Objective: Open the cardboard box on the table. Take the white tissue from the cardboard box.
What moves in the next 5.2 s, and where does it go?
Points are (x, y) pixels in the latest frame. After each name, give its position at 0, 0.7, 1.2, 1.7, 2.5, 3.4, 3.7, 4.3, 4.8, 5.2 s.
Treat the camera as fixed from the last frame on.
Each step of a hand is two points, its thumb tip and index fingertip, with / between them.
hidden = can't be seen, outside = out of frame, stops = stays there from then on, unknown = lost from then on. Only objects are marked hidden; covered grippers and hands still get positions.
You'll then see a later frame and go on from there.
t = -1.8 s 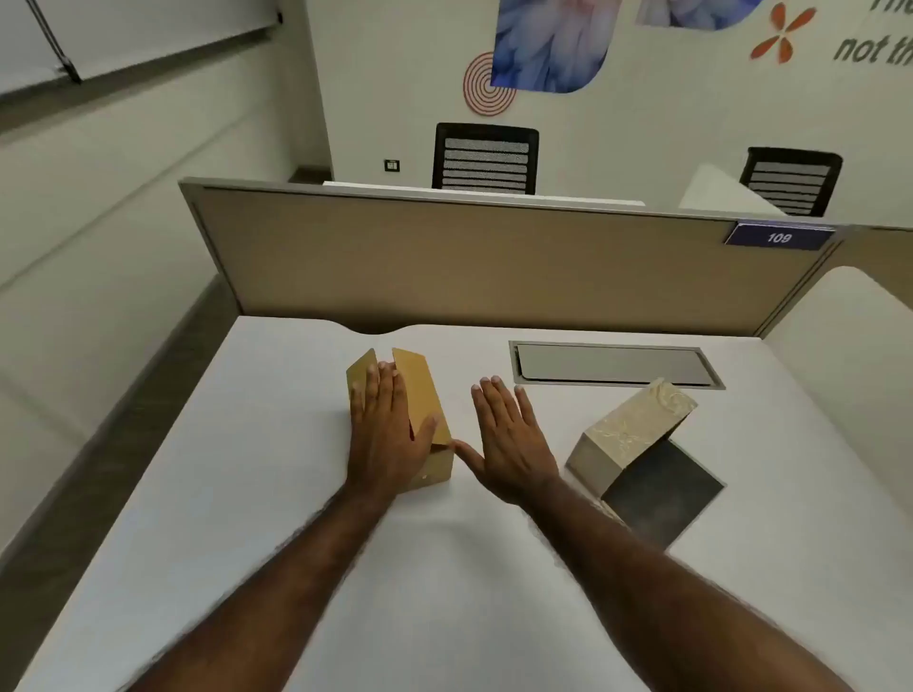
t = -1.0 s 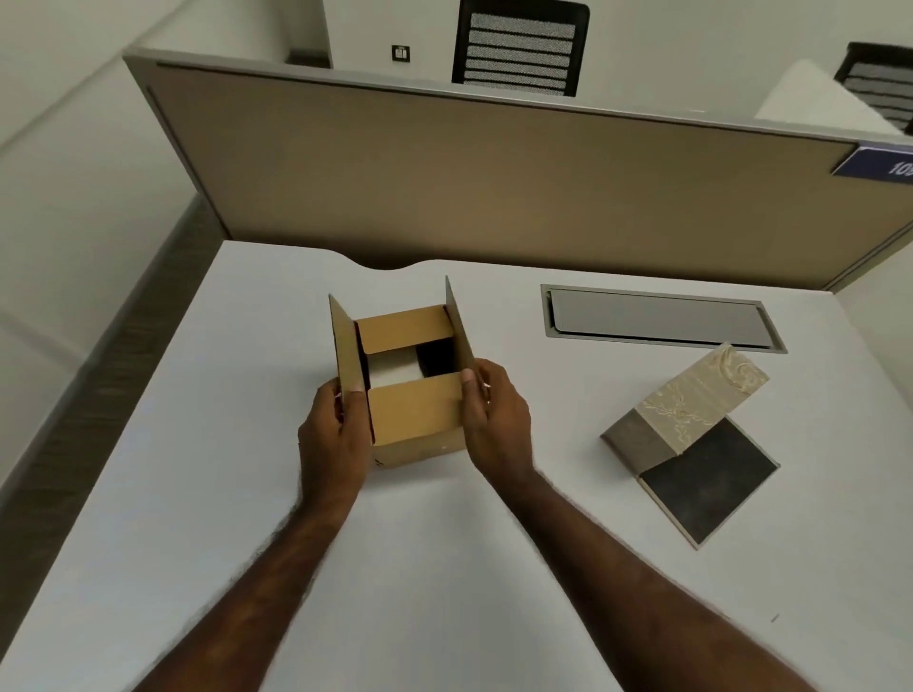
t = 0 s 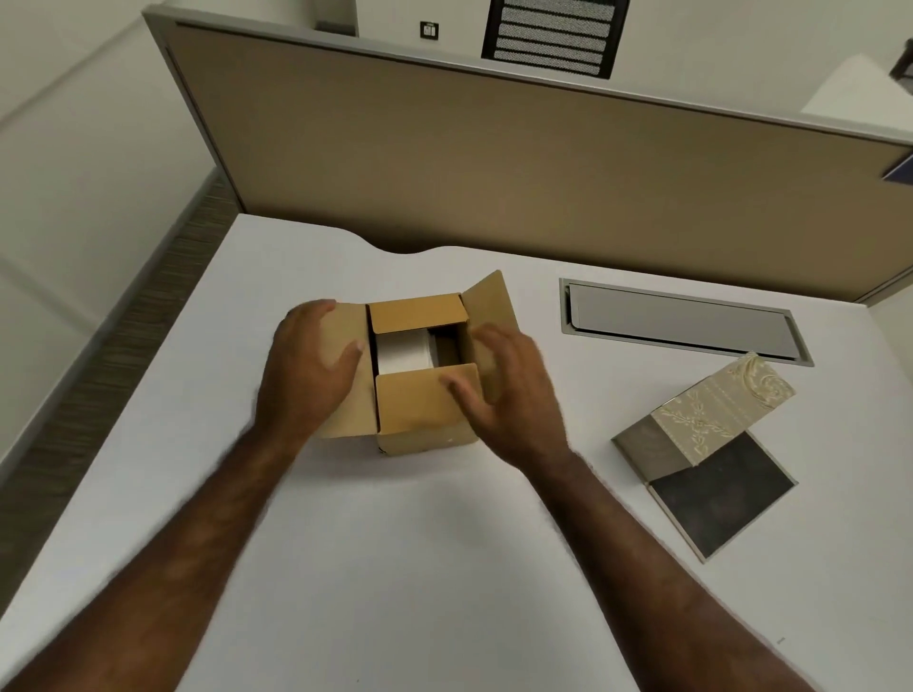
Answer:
brown cardboard box: (422, 371) (421, 376) (422, 398) (425, 397) (429, 402) (425, 413) stops
stack of white tissues: (404, 355) (404, 355) (404, 355) (404, 355) (404, 397) (398, 402) (399, 402) (403, 405) (403, 400) (409, 374)
left hand: (361, 343)/(331, 304) (375, 299)/(360, 292) (353, 321)/(328, 296) (354, 341)/(344, 323) (345, 339)/(340, 323) (343, 341)/(338, 323) (342, 342)/(337, 324) (343, 344)/(342, 327) (343, 345)/(339, 329) (319, 323)/(320, 315)
right hand: (448, 375)/(476, 328) (452, 436)/(443, 398) (490, 516)/(481, 495) (431, 382)/(446, 371) (376, 398)/(421, 395) (378, 404)/(413, 404) (378, 402)/(399, 404) (370, 392)/(410, 403) (377, 395)/(395, 396) (391, 363)/(399, 367)

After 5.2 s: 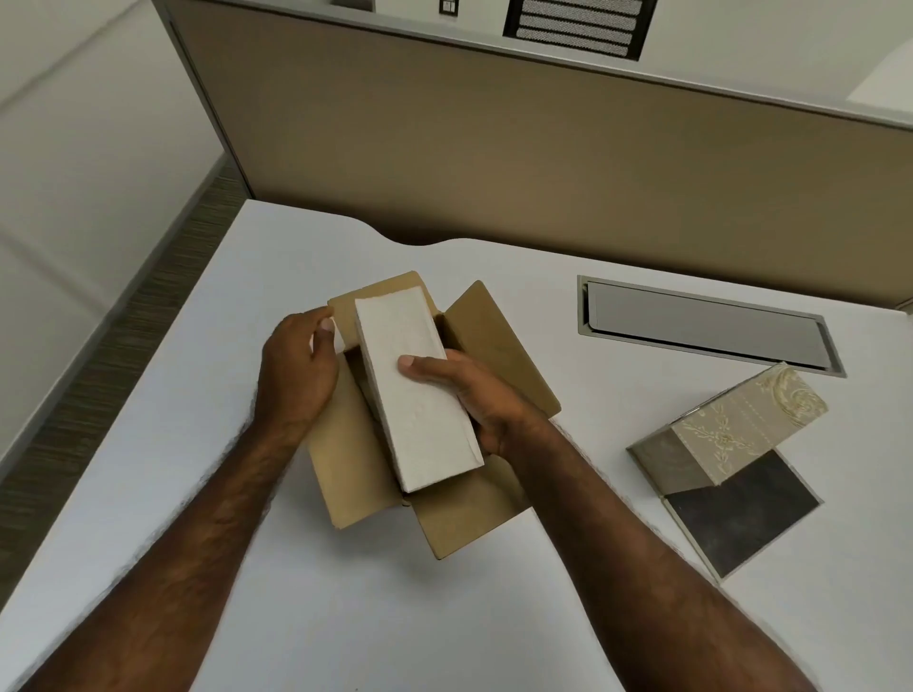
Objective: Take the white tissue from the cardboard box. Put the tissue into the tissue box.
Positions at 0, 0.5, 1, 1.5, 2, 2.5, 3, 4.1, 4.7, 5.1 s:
brown cardboard box: (428, 415) (397, 403) stops
stack of white tissues: (418, 388) (488, 403) (639, 477) (779, 585) (819, 553) (812, 513) (804, 500) (816, 502) stops
left hand: (325, 322)/(326, 312) (469, 411)/(454, 384) (579, 532)/(568, 484) (717, 609)/(702, 554) (769, 554)/(750, 534) (766, 510)/(745, 503) (758, 499)/(738, 497) (758, 489)/(721, 497) (711, 491)/(702, 476) (715, 472)/(718, 474)
right hand: (399, 370)/(408, 370) (491, 368)/(475, 361) (653, 438)/(623, 415) (833, 499)/(803, 471) (867, 503)/(840, 491) (825, 456)/(802, 452) (811, 453)/(799, 449) (871, 433)/(798, 436) (875, 412)/(827, 411) (836, 398)/(813, 407)

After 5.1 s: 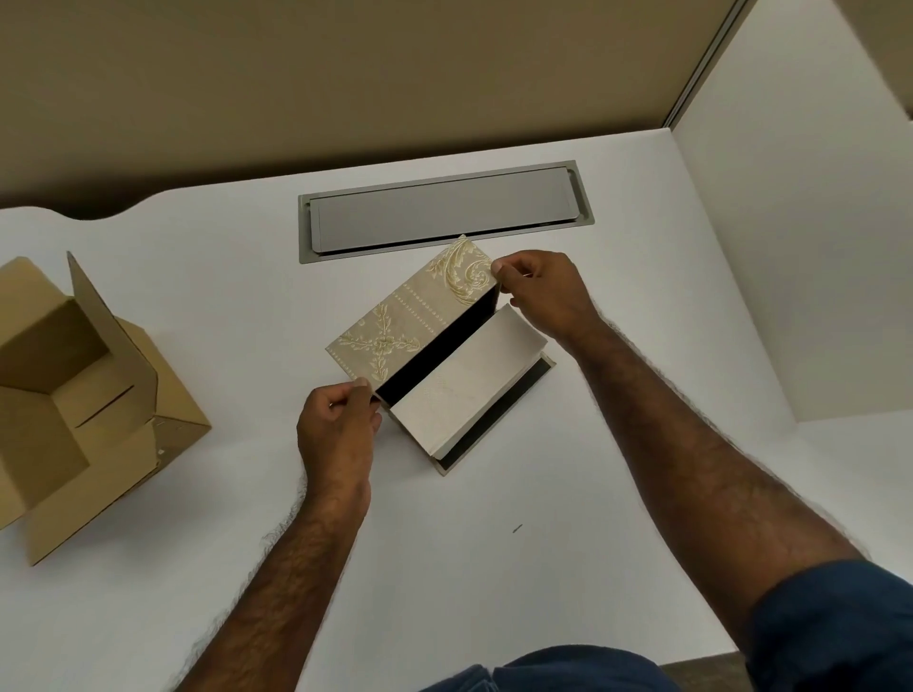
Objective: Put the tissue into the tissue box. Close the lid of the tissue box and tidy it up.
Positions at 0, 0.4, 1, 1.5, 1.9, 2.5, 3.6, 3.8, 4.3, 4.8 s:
stack of white tissues: (469, 381) (469, 381) (476, 394) (468, 385) (466, 384) (467, 387) (481, 424) stops
beige patterned tissue box: (429, 340) (442, 351) (444, 354) (427, 343) (427, 343) (427, 343) (427, 342) (433, 348) (449, 362) (454, 368)
left hand: (360, 382)/(359, 384) (408, 415)/(387, 423) (442, 435)/(392, 420) (431, 427)/(421, 434) (432, 409)/(428, 428) (439, 413)/(424, 412) (360, 383)/(359, 388) (372, 395)/(375, 404) (400, 423)/(403, 431) (425, 446)/(422, 448)
right hand: (497, 261)/(493, 275) (519, 292)/(517, 297) (524, 311)/(518, 295) (515, 309)/(518, 305) (516, 322)/(509, 334) (522, 328)/(512, 330) (495, 259)/(494, 270) (506, 274)/(508, 285) (531, 300)/(534, 310) (547, 325)/(548, 334)

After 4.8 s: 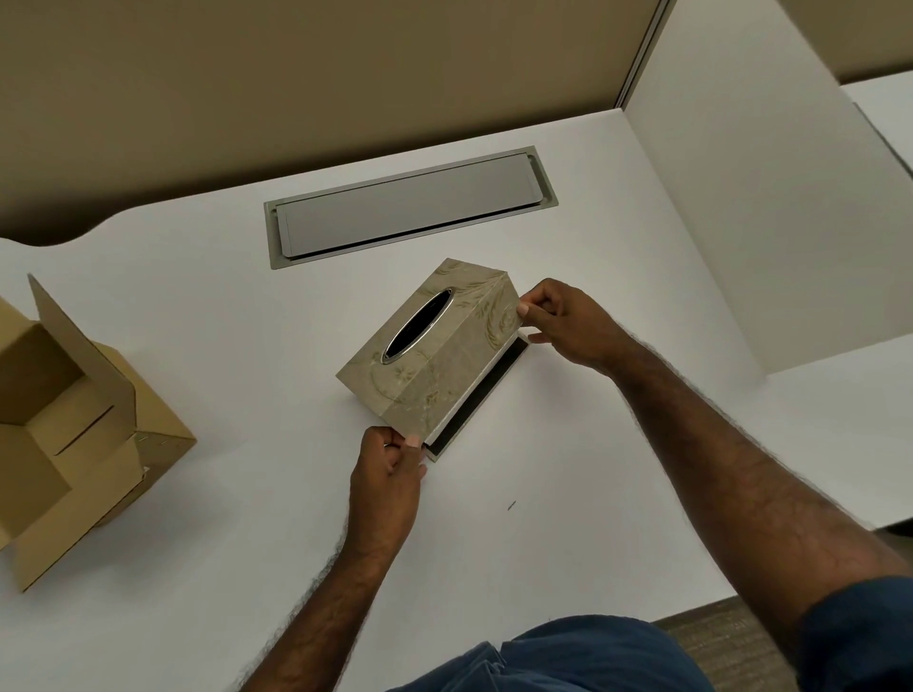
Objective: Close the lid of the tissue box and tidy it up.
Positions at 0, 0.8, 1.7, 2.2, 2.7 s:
stack of white tissues: (468, 391) (468, 391) (431, 336) (428, 333) (419, 305)
beige patterned tissue box: (434, 354) (443, 359) (429, 345) (426, 339) (415, 311)
left hand: (412, 432)/(409, 434) (444, 453)/(423, 435) (402, 422)/(349, 379) (385, 396)/(383, 361) (372, 356)/(372, 325)
right hand: (520, 303)/(522, 312) (531, 345)/(533, 338) (478, 358)/(483, 296) (468, 343)/(471, 303) (454, 315)/(461, 280)

